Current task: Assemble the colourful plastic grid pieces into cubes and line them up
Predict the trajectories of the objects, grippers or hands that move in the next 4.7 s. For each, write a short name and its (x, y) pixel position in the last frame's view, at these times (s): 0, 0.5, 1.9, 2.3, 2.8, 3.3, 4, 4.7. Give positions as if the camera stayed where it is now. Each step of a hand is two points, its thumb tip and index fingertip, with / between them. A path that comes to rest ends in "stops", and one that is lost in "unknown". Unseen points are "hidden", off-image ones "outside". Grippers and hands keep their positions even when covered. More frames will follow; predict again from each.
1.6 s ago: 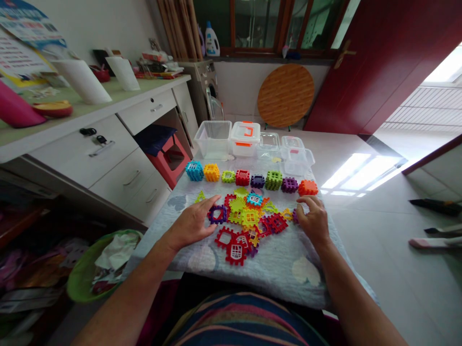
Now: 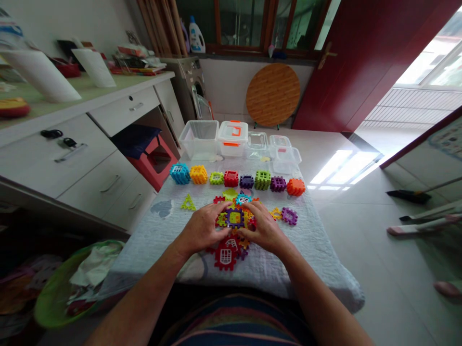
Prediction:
dark purple square frame piece: (235, 218) (234, 218) (244, 177) stops
left hand: (228, 227)/(234, 205) (229, 227)/(235, 208) (201, 202)/(200, 198) (199, 203)/(199, 198) (199, 203)/(199, 198) (199, 203)/(198, 198) (199, 204)/(198, 198) (205, 206)/(204, 201)
right hand: (239, 230)/(239, 205) (234, 230)/(231, 210) (248, 181)/(245, 174) (249, 182)/(246, 170) (264, 184)/(262, 166) (265, 183)/(261, 172) (285, 205)/(283, 195) (269, 228)/(266, 212)

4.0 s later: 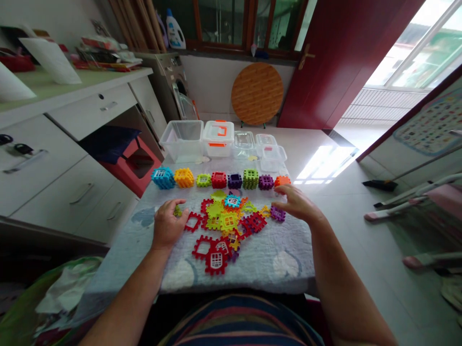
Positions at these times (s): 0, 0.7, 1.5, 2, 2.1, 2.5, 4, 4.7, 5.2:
red piece with arched white window: (217, 260) (217, 260) (205, 248) (193, 240) stops
red piece with square white window: (222, 247) (222, 247) (212, 239) (207, 236) stops
red square lattice piece: (256, 222) (256, 222) (261, 210) (263, 209) (263, 208) (265, 208) hidden hidden hidden
red square grid piece: (247, 226) (247, 226) (247, 226) (247, 225) (246, 224) (264, 214) (262, 216) (244, 189) (216, 174)
left hand: (186, 209)/(184, 203) (192, 211)/(191, 205) (218, 253)/(220, 233) (196, 227)/(195, 218) stops
right hand: (273, 202)/(271, 192) (259, 227)/(255, 211) (261, 211)/(258, 208) (247, 234)/(244, 218) (246, 232)/(241, 221) (271, 206)/(268, 203) (259, 222)/(260, 205) (242, 197)/(242, 186) (216, 181)/(219, 171)

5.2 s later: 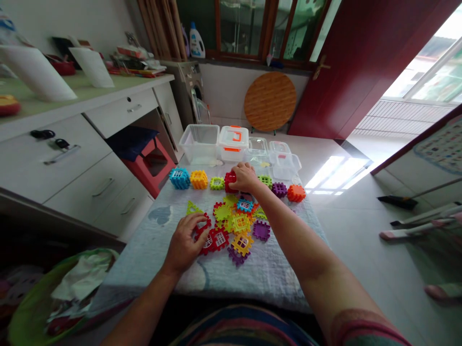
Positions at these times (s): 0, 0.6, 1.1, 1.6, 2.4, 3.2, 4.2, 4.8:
solid purple square piece: (261, 231) (261, 231) (262, 226) (273, 228) (291, 214) (293, 204) (282, 187) (282, 187)
right hand: (231, 185)/(233, 175) (244, 190)/(244, 180) (265, 234)/(262, 233) (273, 230)/(273, 223) (290, 219)/(289, 209) (290, 211)/(289, 200) (272, 206)/(266, 198) (249, 230)/(240, 223)

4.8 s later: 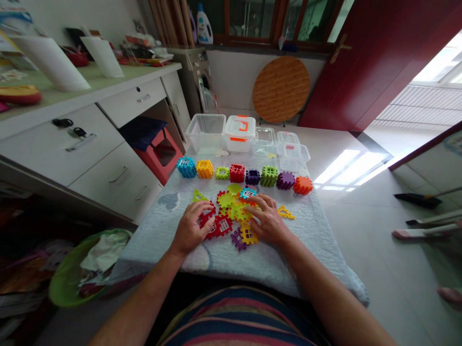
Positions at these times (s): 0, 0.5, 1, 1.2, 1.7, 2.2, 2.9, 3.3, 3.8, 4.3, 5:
blue piece with white window: (248, 193) (248, 193) (248, 193) (248, 193) (248, 193) (248, 193) (248, 193) (252, 200) (250, 200) (254, 203) (255, 205)
lime green window piece: (244, 212) (253, 209) (254, 213) (256, 212) (255, 212) (251, 210) (241, 209) (239, 210) (225, 190) hidden hidden
solid lime green square piece: (235, 188) (235, 188) (235, 188) (235, 188) (235, 188) (235, 188) (235, 188) (235, 188) (235, 188) (240, 204) (241, 205)
left hand: (212, 217)/(214, 210) (223, 208)/(223, 197) (222, 201)/(227, 200) (225, 198)/(232, 191) (243, 209)/(252, 201) (233, 206)/(241, 197) (239, 219)/(245, 200) (238, 219)/(241, 203) (228, 200)/(230, 185) (239, 214)/(249, 198) (241, 215)/(249, 193)
right hand: (253, 219)/(243, 212) (260, 208)/(258, 203) (260, 215)/(254, 205) (263, 213)/(256, 204) (252, 222)/(255, 208) (250, 218)/(253, 206) (259, 206)/(252, 193) (259, 206)/(254, 201) (254, 207)/(250, 199) (248, 207)/(244, 196) (246, 214)/(245, 196)

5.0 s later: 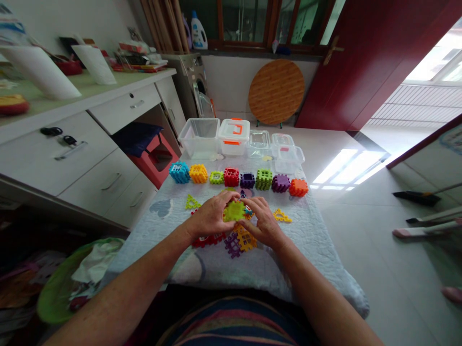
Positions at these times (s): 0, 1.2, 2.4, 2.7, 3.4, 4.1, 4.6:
blue piece with white window: (248, 210) (248, 205) (248, 206) (247, 207) (253, 220) (253, 209) (257, 213)
solid lime green square piece: (234, 211) (219, 172) stops
lime green square grid piece: hidden (229, 193) (231, 194) (232, 195) (231, 198) (237, 208) (234, 207)
left hand: (234, 221)/(242, 198) (215, 181)/(215, 172) (225, 202)/(231, 198) (226, 200)/(227, 201) (226, 204)/(232, 199) (232, 212)/(239, 200) (225, 226)/(231, 204)
right hand: (239, 220)/(238, 202) (255, 211)/(253, 195) (268, 206)/(261, 200) (249, 219)/(245, 204) (244, 222)/(240, 212) (253, 214)/(249, 207) (253, 216)/(248, 208)

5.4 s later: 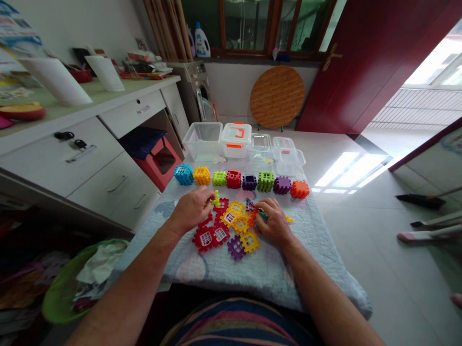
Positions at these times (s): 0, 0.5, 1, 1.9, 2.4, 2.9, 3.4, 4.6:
lime green square grid piece: (216, 199) (220, 205) (229, 213) (211, 210) (211, 210) (211, 210) (211, 210) (219, 173)
left hand: (208, 204)/(214, 204) (211, 209)/(217, 208) (230, 222)/(234, 205) (211, 216)/(213, 209) (212, 218)/(218, 204) (213, 219)/(216, 206) (213, 219)/(214, 205) (216, 180)/(219, 171)

